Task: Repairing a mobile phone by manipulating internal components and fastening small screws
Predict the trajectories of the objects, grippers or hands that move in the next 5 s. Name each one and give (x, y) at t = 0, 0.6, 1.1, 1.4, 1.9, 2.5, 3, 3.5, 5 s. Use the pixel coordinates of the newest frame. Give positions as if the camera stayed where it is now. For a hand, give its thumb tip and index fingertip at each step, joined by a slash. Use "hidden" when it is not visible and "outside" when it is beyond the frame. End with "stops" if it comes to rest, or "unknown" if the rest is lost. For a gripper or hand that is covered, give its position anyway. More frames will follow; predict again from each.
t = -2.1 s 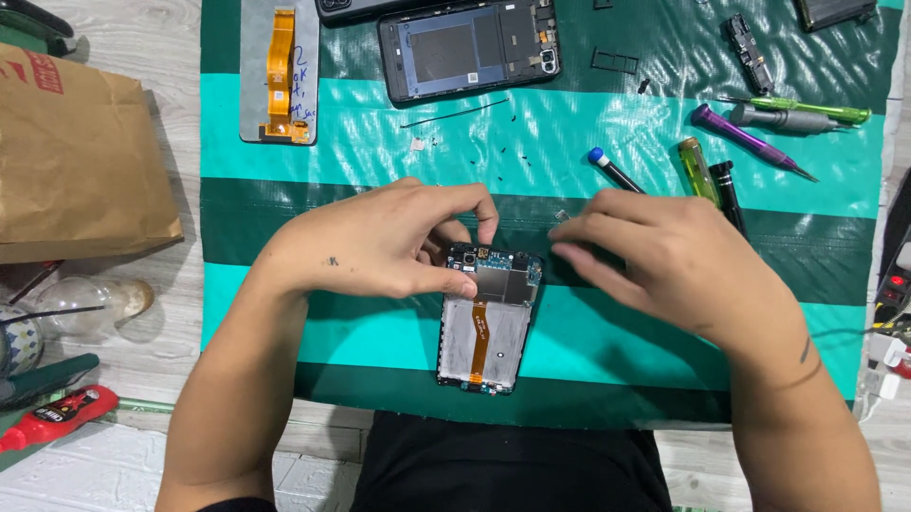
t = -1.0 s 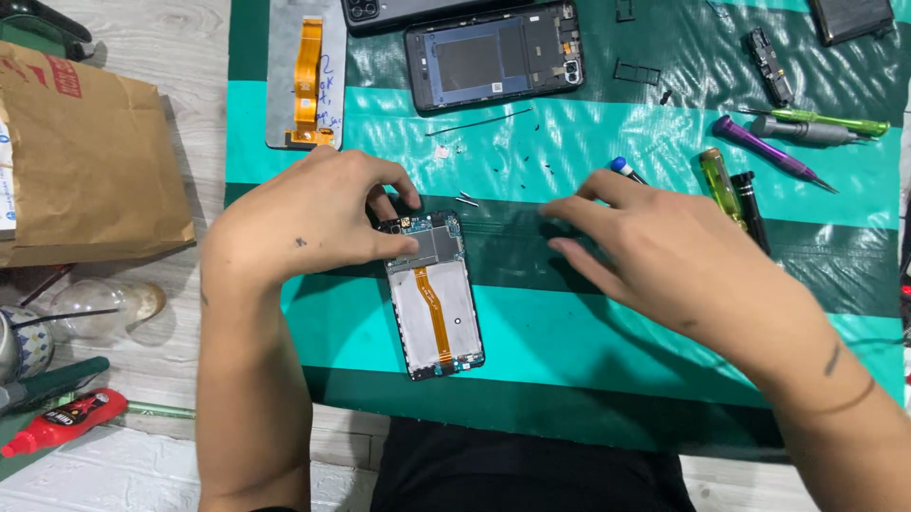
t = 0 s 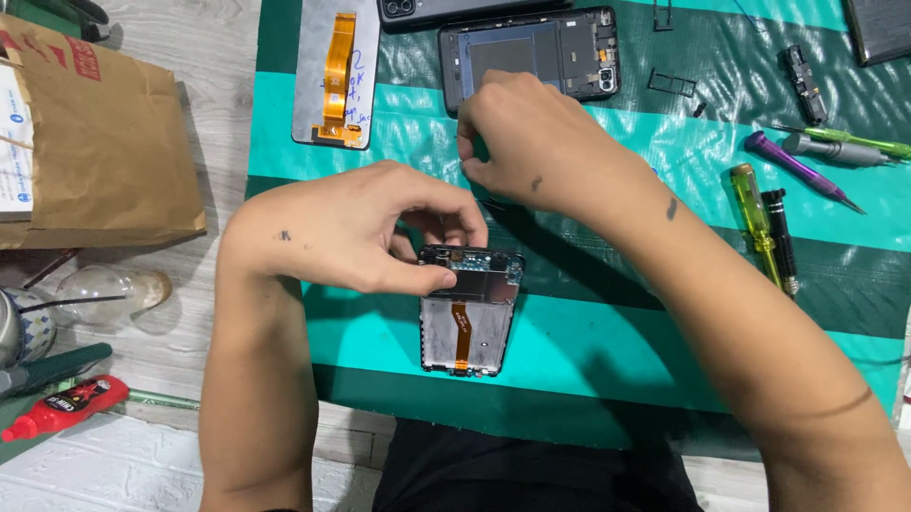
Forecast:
open phone chassis with orange ribbon cable: (468, 310) (608, 317) (646, 339) (637, 342) (633, 351) (627, 352) (627, 357) (629, 356) (613, 330)
small silver metal bracket: (542, 184) (672, 224) (731, 234) (737, 283) (731, 287) (717, 301) (702, 299) (681, 290) (699, 262)
left hand: (451, 279)/(475, 261) (580, 260)/(606, 240) (609, 224)/(649, 220) (611, 230)/(647, 230) (614, 254)/(644, 246) (611, 253)/(641, 251) (623, 268)/(651, 264) (635, 282)/(660, 275) (595, 220)/(626, 226)
right hand: (485, 157)/(476, 162) (679, 224)/(692, 215) (736, 229)/(758, 224) (730, 289)/(759, 275) (728, 299)/(755, 284) (721, 313)/(738, 292) (709, 302)/(715, 281) (680, 296)/(691, 281) (702, 266)/(726, 261)

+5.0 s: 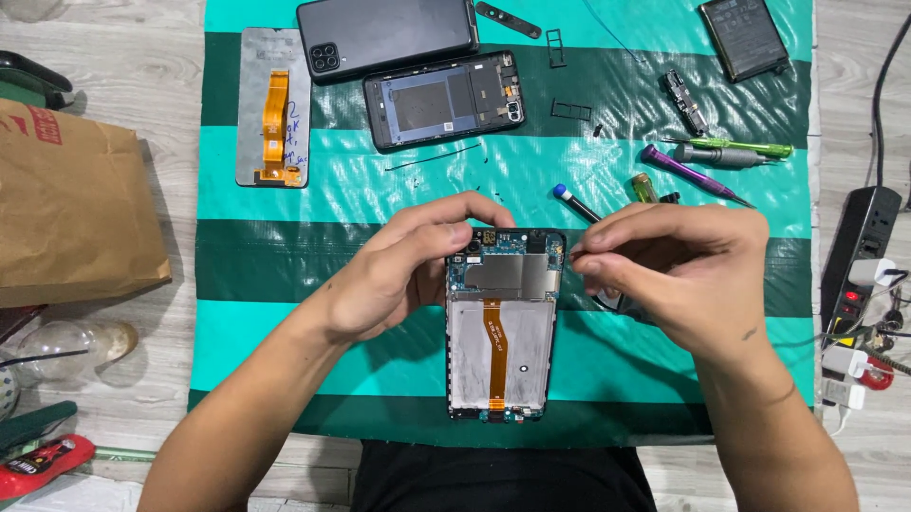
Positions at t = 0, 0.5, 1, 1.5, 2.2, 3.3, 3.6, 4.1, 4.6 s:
small silver metal bracket: (572, 256) (565, 256) (562, 262) (559, 259) (556, 254) (561, 290) (553, 288) stops
left hand: (470, 227)/(508, 231) (469, 236)/(506, 231) (472, 237)/(510, 236) (478, 245)/(514, 244) (478, 237)/(513, 237) (463, 219)/(502, 219) stops
right hand: (575, 260)/(595, 254) (569, 263)/(582, 253) (561, 270)/(575, 256) (561, 270)/(575, 256) (562, 259)/(573, 250) (574, 288)/(581, 283) (562, 291)/(570, 286) (561, 290)/(567, 285) (559, 282)/(574, 270)

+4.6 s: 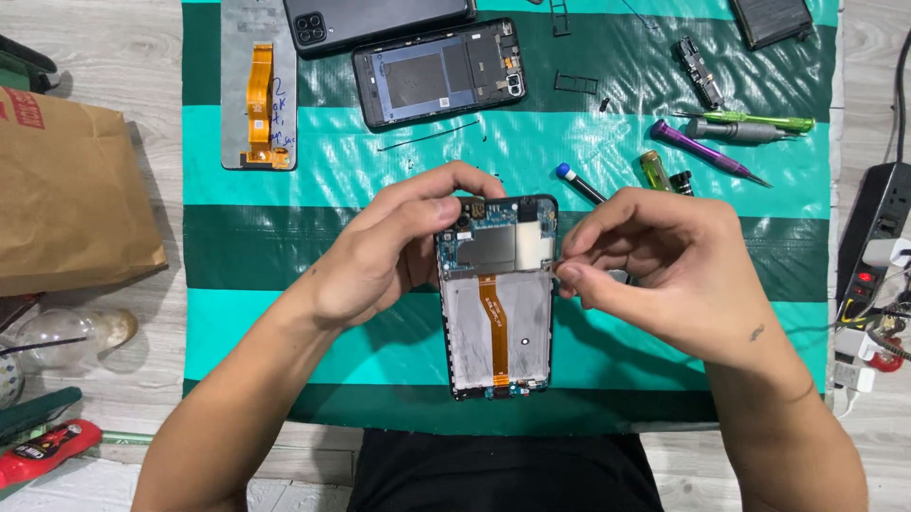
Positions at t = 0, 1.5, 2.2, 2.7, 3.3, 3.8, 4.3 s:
open phone chassis with orange ribbon cable: (495, 296) (464, 250) (479, 327) stops
small silver metal bracket: (552, 267) hidden hidden (559, 216) stops
left hand: (459, 203)/(497, 204) (406, 147)/(444, 144) (461, 264)/(469, 248) (324, 137)/(318, 144) (190, 260)/(187, 234) (206, 263)/(203, 233) (208, 263)/(210, 234)
right hand: (559, 270)/(576, 256) (573, 268)/(552, 269) (561, 216)/(556, 204) (626, 169)/(625, 155) (825, 262)/(841, 211) (817, 259)/(836, 211) (820, 260)/(825, 239)

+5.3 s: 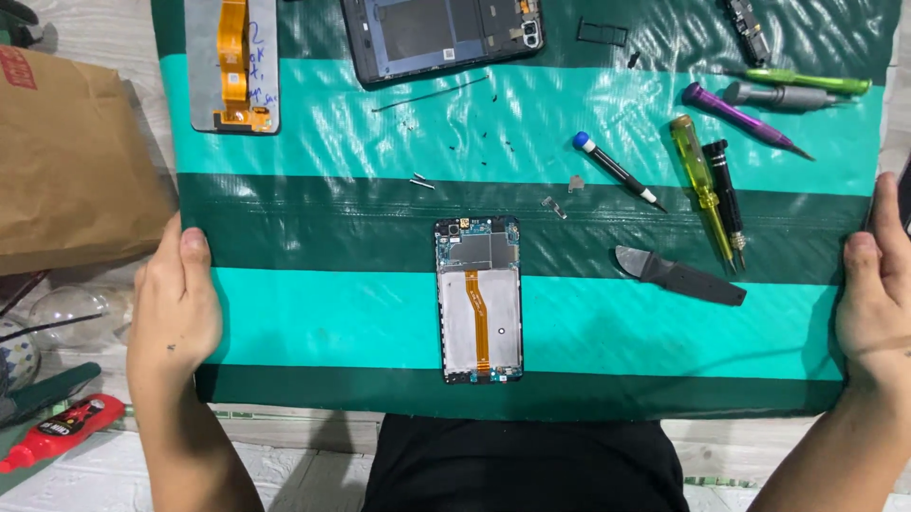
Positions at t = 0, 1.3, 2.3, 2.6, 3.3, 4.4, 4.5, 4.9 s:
open phone chassis with orange ribbon cable: (480, 299) (480, 299) (480, 299) (480, 299) (478, 301) (523, 314) (522, 322) (521, 330)
thin black antenna cable: (431, 94) (435, 93) (529, 180) (565, 213) (568, 237) (560, 272) (560, 278) (559, 289)
left hand: (187, 232)/(199, 225) (372, 118)/(367, 100) (566, 218)/(572, 204) (571, 225)/(577, 191) (509, 288)/(499, 218) (542, 276)/(559, 247) (542, 282)/(563, 254) (540, 293)/(562, 268)
right hand: (859, 237)/(885, 186) (751, 224)/(821, 111) (577, 210)/(585, 196) (580, 226)/(587, 215) (584, 251)/(598, 244) (579, 277)/(584, 270) (580, 278)/(580, 273) (575, 287)/(566, 275)

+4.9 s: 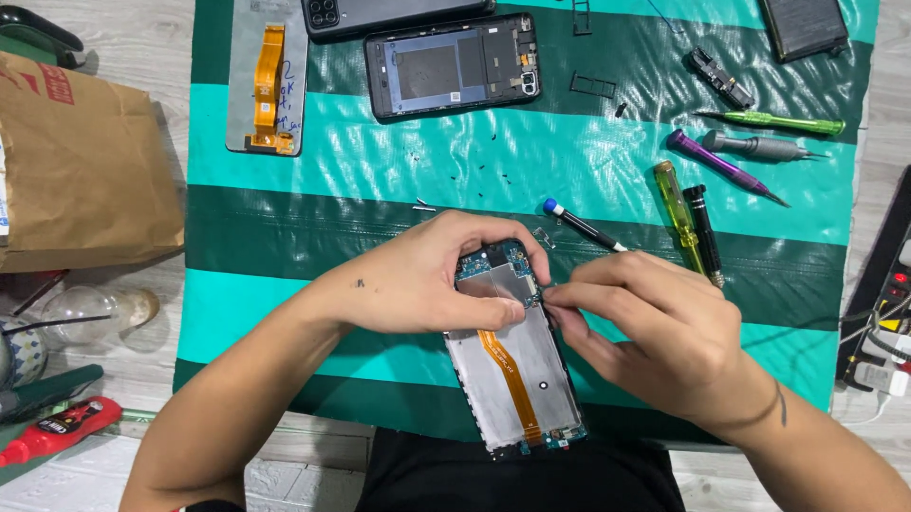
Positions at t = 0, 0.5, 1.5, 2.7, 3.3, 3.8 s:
left hand: (524, 309)/(546, 288) (521, 310)/(542, 289) (512, 309)/(532, 307) (508, 311)/(545, 300) stops
right hand: (557, 305)/(549, 294) (552, 313)/(543, 297) (546, 323)/(529, 296) (542, 317)/(549, 303) (541, 320)/(548, 310) (544, 325)/(546, 308)

